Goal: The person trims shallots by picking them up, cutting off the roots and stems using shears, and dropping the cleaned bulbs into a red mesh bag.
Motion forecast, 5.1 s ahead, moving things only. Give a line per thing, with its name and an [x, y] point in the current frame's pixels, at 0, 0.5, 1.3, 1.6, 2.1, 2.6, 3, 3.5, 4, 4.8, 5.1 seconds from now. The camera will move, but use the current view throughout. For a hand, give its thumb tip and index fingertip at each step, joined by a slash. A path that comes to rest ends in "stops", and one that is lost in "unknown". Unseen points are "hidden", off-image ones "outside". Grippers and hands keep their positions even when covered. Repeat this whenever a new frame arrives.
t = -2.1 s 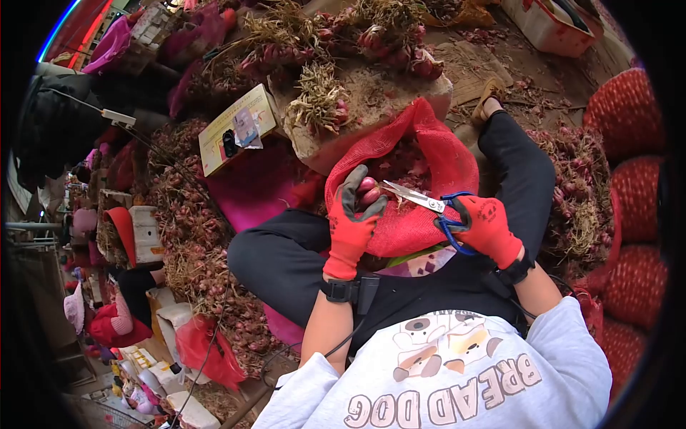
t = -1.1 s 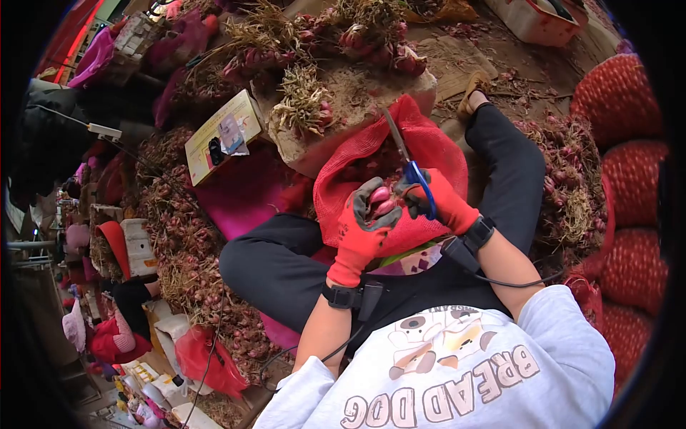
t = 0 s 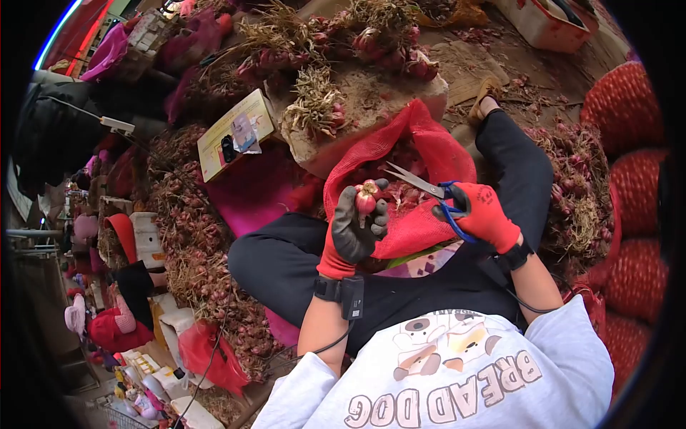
blue-handled shears: [438, 192] [421, 210] [442, 177] [443, 177] [435, 171] [439, 173] [439, 168] [354, 90] [372, 87] [374, 71] [364, 84]
shallot bulb: [367, 199] [370, 215] [307, 210] [244, 317] hidden hidden hidden hidden hidden hidden hidden
bunch of shallots with dry stems: [316, 103] [316, 103] [316, 103] [316, 103] [316, 103] [298, 98] [303, 85] [346, 90] [336, 88] [338, 75] [331, 81]
left hand: [345, 186]/[383, 185] [362, 192]/[383, 218] [313, 216]/[303, 203] [250, 312]/[247, 312] [272, 172]/[276, 165] [312, 104]/[295, 132] [290, 102]/[290, 105] [331, 117]/[341, 126] [320, 94]/[332, 102] [326, 105]/[308, 99] [343, 121]/[337, 118]
right hand: [437, 213]/[446, 199] [428, 230]/[435, 203] [439, 192]/[446, 193] [436, 191]/[448, 195] [435, 186]/[438, 187] [436, 186]/[445, 185] [439, 181]/[446, 177] [345, 107]/[346, 113] [358, 111]/[359, 110] [372, 93]/[366, 91] [354, 97]/[350, 105]

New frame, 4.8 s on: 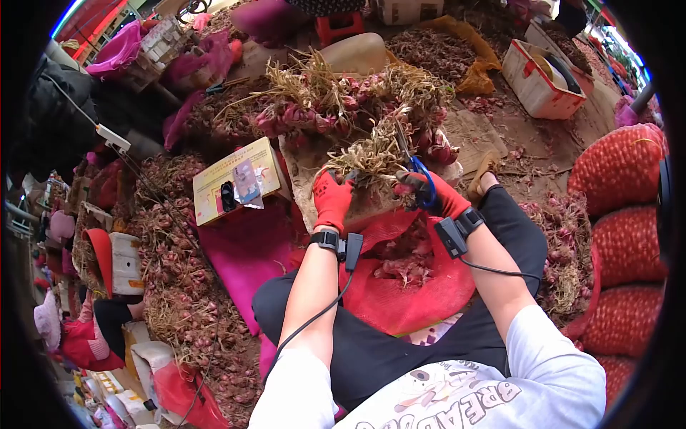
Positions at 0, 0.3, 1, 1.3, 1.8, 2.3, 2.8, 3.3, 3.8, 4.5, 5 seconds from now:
blue-handled shears: [409, 159] [399, 171] [383, 230] [372, 205] [420, 213] [405, 188] [407, 260] [427, 248] [428, 292] [434, 283] [430, 286]
bunch of shallots with dry stems: [375, 159] [371, 167] [362, 176] [357, 168] [395, 180] [366, 163] stops
shallot bulb: hidden [384, 202] [328, 214] [324, 214] [329, 249] [368, 266] [394, 266] [406, 284] [379, 270] [391, 270] [388, 267]
left hand: [348, 179]/[330, 169] [368, 203]/[362, 198] [314, 196]/[329, 215] [314, 196]/[325, 213] [335, 249]/[325, 230] [349, 264]/[366, 262] [372, 266]/[388, 258] [404, 271]/[415, 277] [363, 265]/[384, 260] [390, 282]/[391, 270] [390, 276]/[381, 257]
right hand: [406, 183]/[396, 177] [388, 184]/[381, 190] [382, 235]/[386, 255] [372, 214]/[378, 223] [415, 221]/[417, 238] [408, 203]/[420, 194] [402, 288]/[403, 269] [421, 268]/[412, 268] [426, 311]/[442, 288] [430, 302]/[443, 288] [428, 305]/[437, 291]

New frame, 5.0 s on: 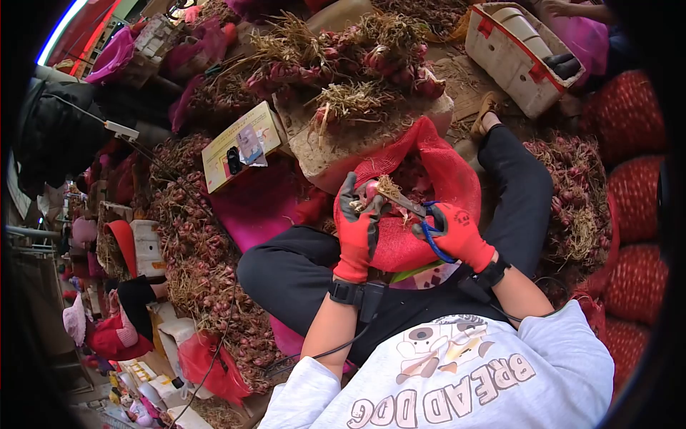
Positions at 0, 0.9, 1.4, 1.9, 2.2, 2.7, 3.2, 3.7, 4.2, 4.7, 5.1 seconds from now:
blue-handled shears: [418, 210] [422, 205] [420, 216] [398, 204] [401, 209] [413, 216] [425, 216] [427, 216] stops
shallot bulb: [371, 191] [376, 194] [366, 205] [345, 209] [359, 205] [373, 208] [375, 202] [376, 203] [369, 208] [383, 208] [381, 203]
left hand: [374, 200]/[363, 181] [379, 209]/[376, 184] [375, 216]/[367, 198] [351, 221]/[345, 199] [367, 216]/[364, 197] [370, 217]/[373, 200] [362, 216]/[374, 193] [359, 214]/[372, 196] [349, 200]/[372, 198] [368, 203]/[377, 199] [371, 205]/[377, 197]
right hand: [417, 230]/[428, 217] [427, 226]/[438, 211] [420, 237]/[437, 214] [404, 226]/[414, 201] [400, 241]/[413, 203] [417, 235]/[430, 217] [425, 238]/[438, 215] [427, 241]/[442, 228] [428, 234]/[438, 208] [433, 236]/[444, 220] [434, 229]/[446, 215]

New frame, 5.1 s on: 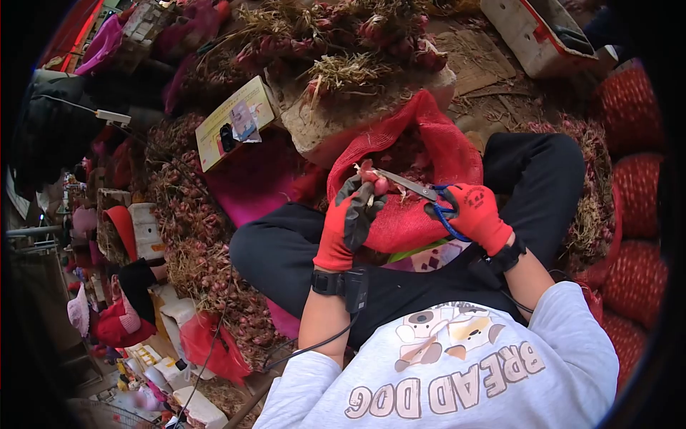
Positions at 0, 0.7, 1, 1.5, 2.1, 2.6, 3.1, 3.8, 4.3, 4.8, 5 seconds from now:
blue-handled shears: [429, 194] [431, 145] [438, 146] [412, 167] [437, 145] [437, 148] [425, 149] [423, 159] [432, 145] [428, 155] [434, 143]
shallot bulb: [375, 182] [406, 178] [389, 188] [397, 191] [387, 188] [403, 178] [398, 179] [407, 185] [405, 180] [408, 183] [409, 192]
left hand: [364, 184]/[371, 176] [396, 182]/[400, 166] [371, 174]/[393, 169] [391, 182]/[393, 169] [372, 174]/[389, 166] [394, 182]/[395, 164] [396, 190]/[396, 169] [412, 195]/[404, 173] [407, 185]/[409, 171] [411, 185]/[417, 173] [403, 183]/[419, 177]
right hand: [432, 211]/[445, 196] [421, 169]/[411, 172] [425, 162]/[421, 159] [400, 187]/[401, 169] [420, 169]/[422, 161] [422, 172]/[414, 170] [410, 178]/[408, 166] [416, 186]/[419, 169] [420, 183]/[414, 173] [420, 189]/[418, 170] [424, 190]/[421, 175]

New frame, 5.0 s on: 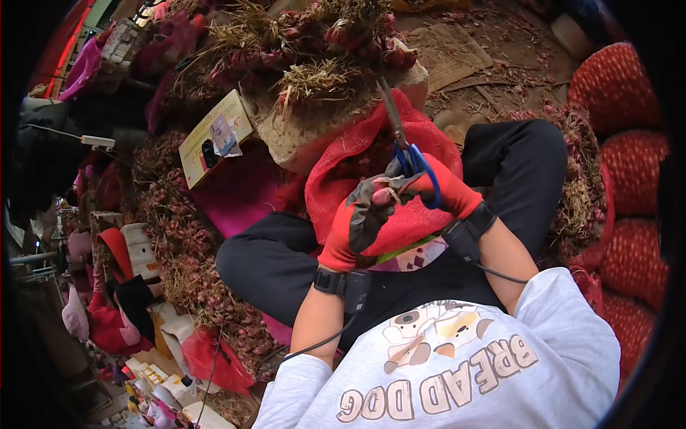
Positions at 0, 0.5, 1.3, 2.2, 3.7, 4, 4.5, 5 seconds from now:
blue-handled shears: [403, 144] [406, 148] [402, 151] [397, 175] [309, 54] [315, 70] [328, 72] [344, 78]
bunch of shallots with dry stems: [316, 83] [316, 83] [316, 83] [316, 83] [315, 84] [311, 97] [312, 97] [310, 74]
shallot bulb: [382, 195] [380, 193] [232, 310] hidden hidden hidden hidden hidden
left hand: [374, 187]/[391, 179] [377, 190]/[387, 179] [222, 315]/[223, 300] [268, 324]/[253, 297] [308, 88]/[309, 83] [298, 102]/[300, 107] [279, 121]/[275, 106] [264, 107]/[278, 116]
right hand: [396, 192]/[393, 177] [394, 187]/[387, 173] [407, 170]/[405, 153] [402, 171]/[390, 149] [314, 78]/[308, 60] [327, 88]/[323, 69] [328, 80]/[333, 92] [346, 82]/[350, 99]

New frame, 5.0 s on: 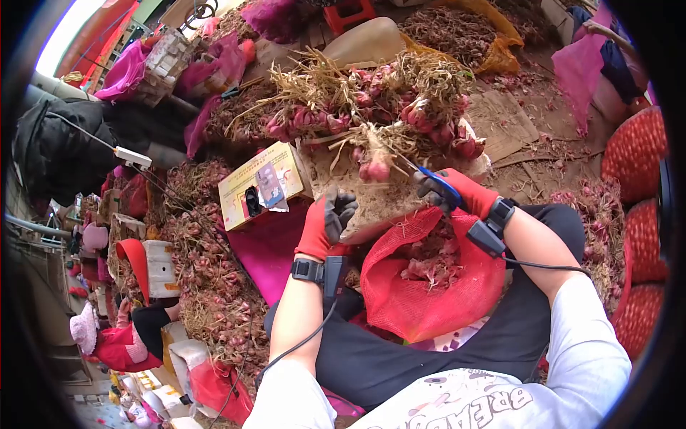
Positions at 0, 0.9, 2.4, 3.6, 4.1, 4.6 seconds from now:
blue-handled shears: [420, 171] [430, 181] [457, 240] [453, 256] [465, 236] [467, 234]
shallot bulb: [350, 191] [372, 186] [434, 277] [429, 286] [443, 290] [440, 285]
left hand: [331, 184]/[343, 194] [373, 182]/[365, 181] [422, 283]/[423, 266] [433, 288]/[438, 279] [444, 291]/[447, 273] [432, 279]/[437, 261]
right hand: [422, 177]/[422, 194] [429, 193]/[439, 196] [447, 279]/[440, 267] [449, 290]/[444, 277] [454, 273]/[445, 267] [454, 271]/[443, 263]

